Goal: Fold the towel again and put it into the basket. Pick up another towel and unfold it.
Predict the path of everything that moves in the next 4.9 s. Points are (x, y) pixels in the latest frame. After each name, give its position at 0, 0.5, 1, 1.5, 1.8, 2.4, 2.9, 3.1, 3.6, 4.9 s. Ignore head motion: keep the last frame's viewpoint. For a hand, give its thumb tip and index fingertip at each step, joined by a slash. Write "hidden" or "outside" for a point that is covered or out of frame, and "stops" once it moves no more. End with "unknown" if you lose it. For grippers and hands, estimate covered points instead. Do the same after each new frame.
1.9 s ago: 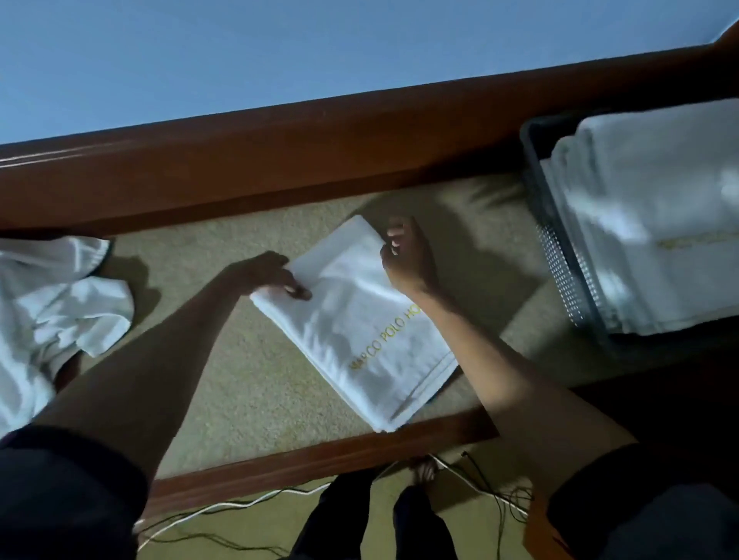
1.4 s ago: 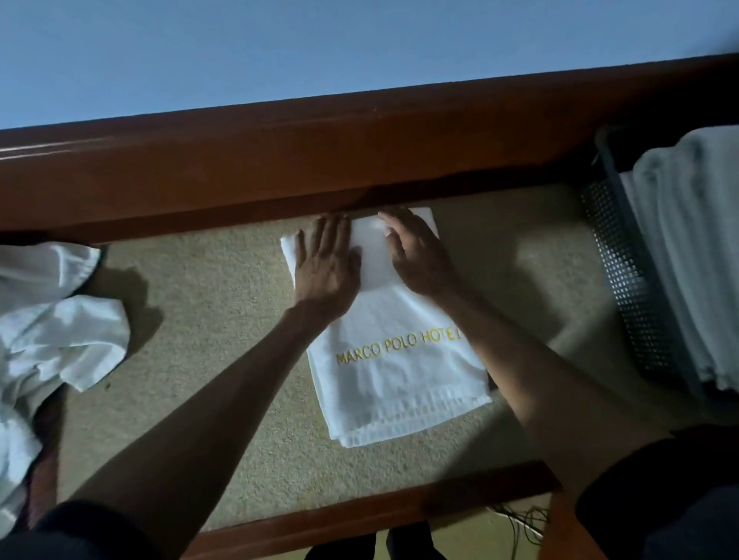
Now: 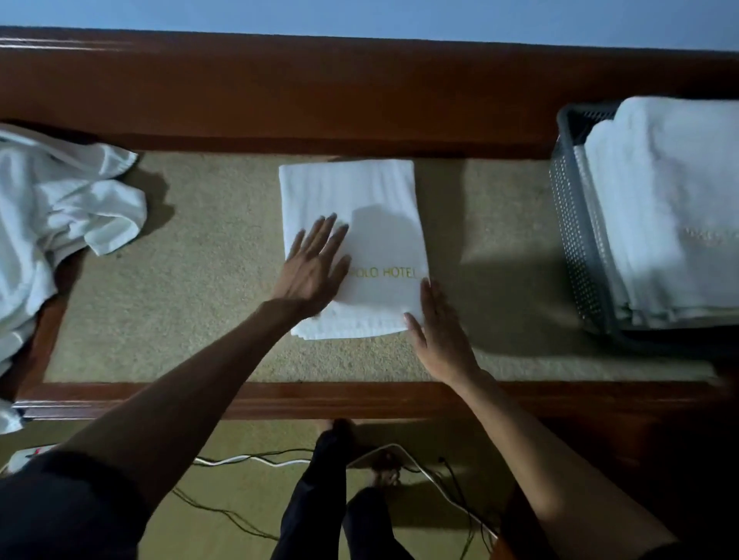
folded white towel with gold hotel lettering: (353, 248) (354, 243) (353, 241) (376, 201) (525, 110) outside outside outside outside hidden
left hand: (346, 255)/(340, 225) (384, 323)/(390, 284) (306, 202)/(294, 217) (340, 162)/(351, 179) (468, 61)/(474, 80) outside outside/(670, 94) (719, 106)/(661, 95) (707, 114)/(673, 118) outside
right hand: (406, 314)/(425, 282) (434, 284)/(426, 293) (396, 188)/(397, 211) (428, 166)/(422, 169) (627, 38)/(608, 65) outside outside outside outside outside

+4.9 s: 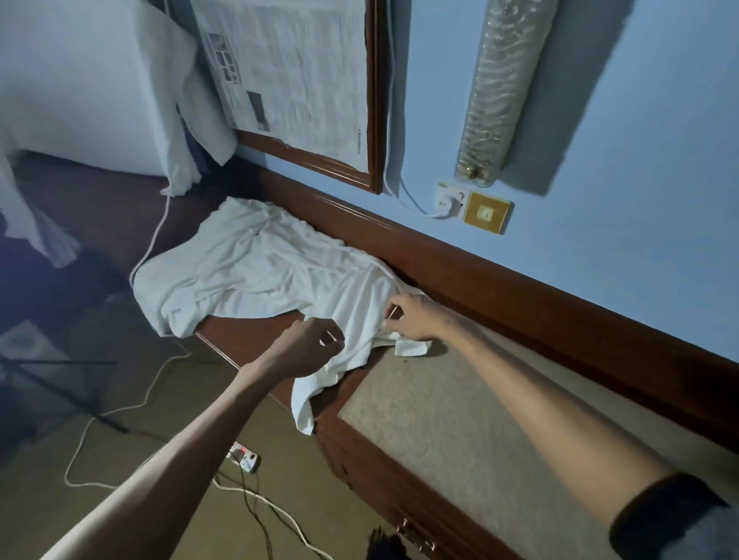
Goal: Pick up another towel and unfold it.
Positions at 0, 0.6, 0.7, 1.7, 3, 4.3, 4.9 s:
large loose white towel: (294, 268) (294, 268) (294, 268) (304, 263) (502, 292) (519, 406) (550, 402)
left hand: (339, 345)/(344, 346) (302, 282)/(304, 287) (301, 279)/(303, 284) (306, 247)/(303, 251) (611, 200)/(565, 214) (559, 385)/(556, 383) (613, 385)/(612, 376)
right hand: (386, 323)/(389, 318) (341, 291)/(347, 291) (339, 287)/(344, 289) (333, 269)/(339, 271) (712, 260)/(706, 277) (610, 422)/(616, 422) (623, 374)/(622, 379)

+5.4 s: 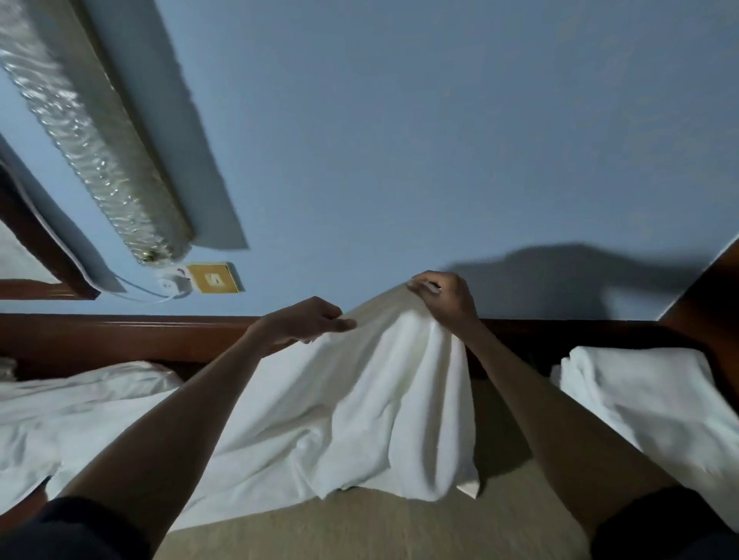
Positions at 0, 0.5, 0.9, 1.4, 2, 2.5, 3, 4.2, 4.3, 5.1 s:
large loose white towel: (329, 416) (299, 464) (319, 487) (357, 432) (355, 455) (394, 411) (384, 428) (382, 401) (379, 391) (391, 375)
left hand: (356, 323)/(320, 328) (352, 305)/(343, 325) (365, 287)/(344, 315) (368, 263)/(354, 279) (378, 236)/(366, 244) (360, 232)/(345, 256) (382, 232)/(359, 255) (319, 213)/(288, 234) (312, 201)/(261, 219) (304, 122)/(303, 136)
right hand: (409, 283)/(410, 288) (382, 343)/(365, 313) (376, 314)/(373, 317) (472, 213)/(464, 227) (400, 246)/(418, 268) (493, 176)/(490, 188) (422, 178)/(426, 208) (409, 158)/(420, 176) (428, 140)/(439, 158) (455, 136)/(473, 141)

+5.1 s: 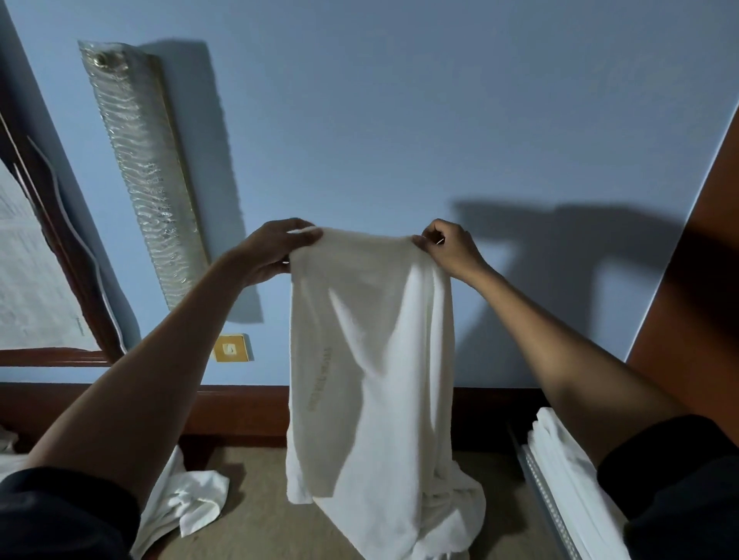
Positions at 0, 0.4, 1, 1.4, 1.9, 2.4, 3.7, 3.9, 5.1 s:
large loose white towel: (375, 404) (370, 444) (387, 411) (392, 401) (390, 398) (400, 424) (369, 401) (376, 415) (370, 405)
left hand: (321, 231)/(320, 238) (368, 239)/(375, 227) (331, 212)/(329, 228) (305, 210)/(299, 229) (275, 216)/(276, 214) (362, 227)/(351, 237) (234, 219)/(241, 214) (309, 247)/(319, 248) (360, 253)/(349, 273)
right hand: (414, 239)/(425, 242) (351, 282)/(369, 293) (390, 253)/(386, 265) (398, 260)/(407, 279) (415, 295)/(419, 308) (406, 275)/(400, 284) (378, 264)/(408, 280) (372, 260)/(387, 278) (378, 250)/(389, 279)

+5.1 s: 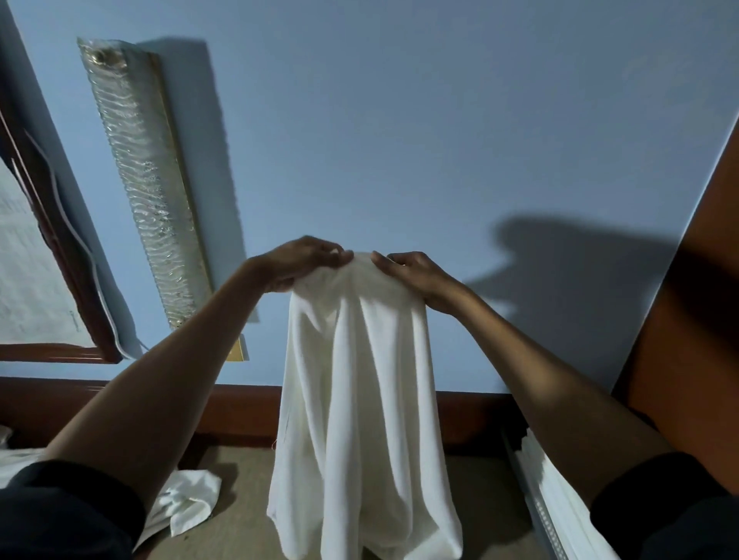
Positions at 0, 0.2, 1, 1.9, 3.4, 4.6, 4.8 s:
large loose white towel: (360, 410) (361, 403) (363, 421) (367, 416) (384, 420) (335, 418) (348, 415)
left hand: (354, 256)/(343, 277) (330, 214)/(323, 236) (362, 304)/(364, 314) (366, 280)/(366, 297) (378, 293)/(375, 307) (322, 271)/(335, 272) (365, 274)/(357, 275)
right hand: (371, 255)/(382, 283) (370, 261)/(372, 282) (355, 271)/(368, 300) (364, 260)/(405, 280) (388, 297)/(414, 307) (359, 260)/(355, 271) (374, 231)/(364, 268)

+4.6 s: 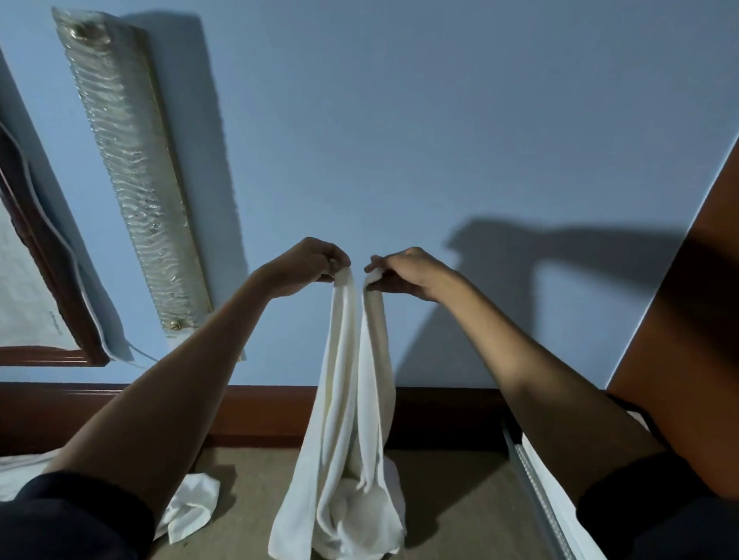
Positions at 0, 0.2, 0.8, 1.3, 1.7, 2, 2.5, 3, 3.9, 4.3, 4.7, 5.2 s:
large loose white towel: (349, 427) (362, 424) (363, 393) (364, 389) (350, 396) (341, 400) (358, 385) (340, 391) (336, 371) (335, 371) (337, 389) (304, 423)
left hand: (332, 272)/(346, 273) (379, 276)/(369, 276) (359, 248)/(361, 251) (363, 258)/(360, 257) (329, 244)/(341, 247) (307, 208)/(320, 216) (201, 201)/(205, 191) (145, 215)/(144, 197) (82, 204)/(101, 197) (87, 206)/(105, 199) (84, 214)/(101, 211) (24, 230)/(51, 225)
right hand: (371, 261)/(367, 272) (386, 230)/(375, 269) (374, 266)/(383, 273) (370, 258)/(372, 268) (354, 254)/(380, 264) (351, 254)/(384, 271) (469, 280)/(507, 285) (517, 272)/(559, 281) (542, 201)/(549, 202) (553, 209)/(548, 200) (561, 212)/(558, 201) (574, 226)/(569, 223)

